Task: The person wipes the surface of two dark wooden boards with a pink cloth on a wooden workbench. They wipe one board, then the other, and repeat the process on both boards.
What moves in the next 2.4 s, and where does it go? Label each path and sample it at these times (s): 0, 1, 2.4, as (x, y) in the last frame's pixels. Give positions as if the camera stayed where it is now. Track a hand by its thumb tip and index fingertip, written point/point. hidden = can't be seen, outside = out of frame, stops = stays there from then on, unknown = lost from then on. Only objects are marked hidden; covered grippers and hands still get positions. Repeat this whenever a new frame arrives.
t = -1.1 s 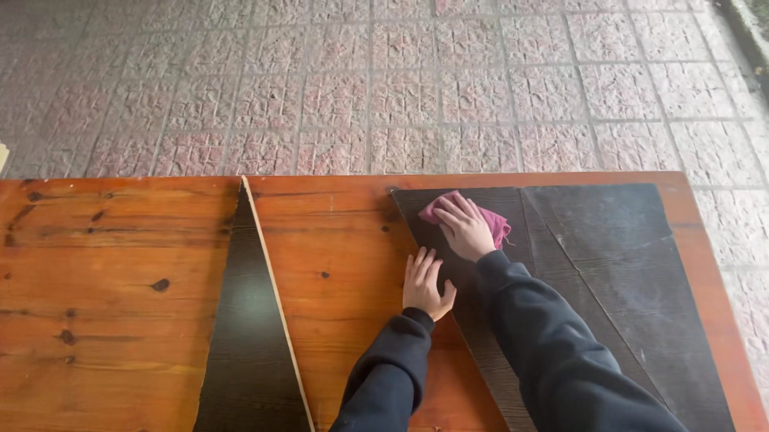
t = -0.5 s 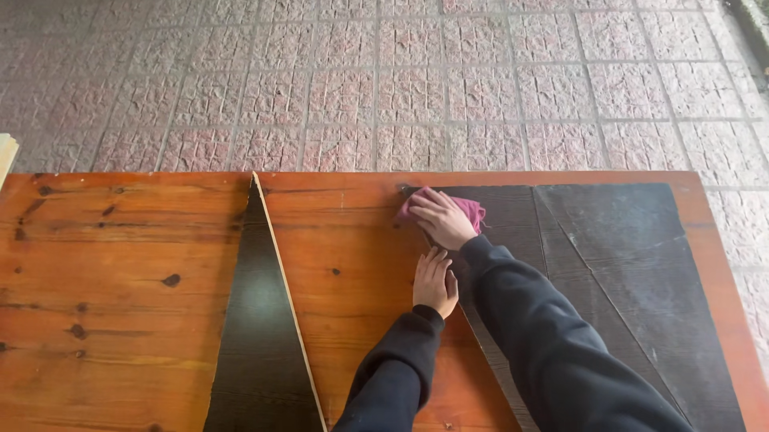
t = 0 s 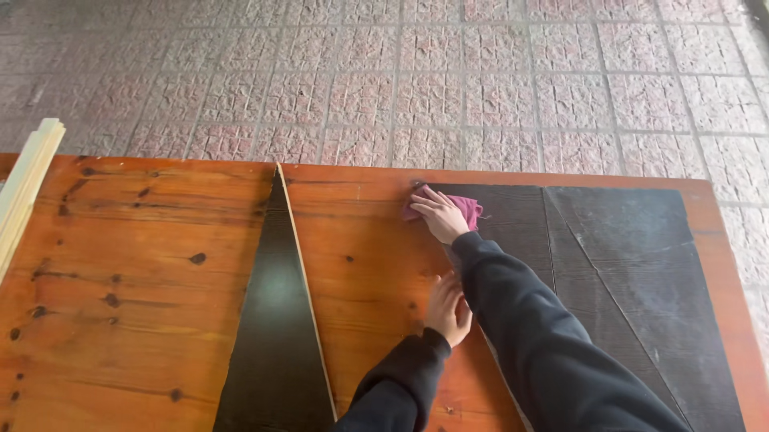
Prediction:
pink cloth: (447, 209) (558, 413) outside
left hand: (463, 301)/(467, 290) (504, 418)/(516, 402) outside
right hand: (420, 211)/(407, 202) (566, 416)/(561, 398) outside

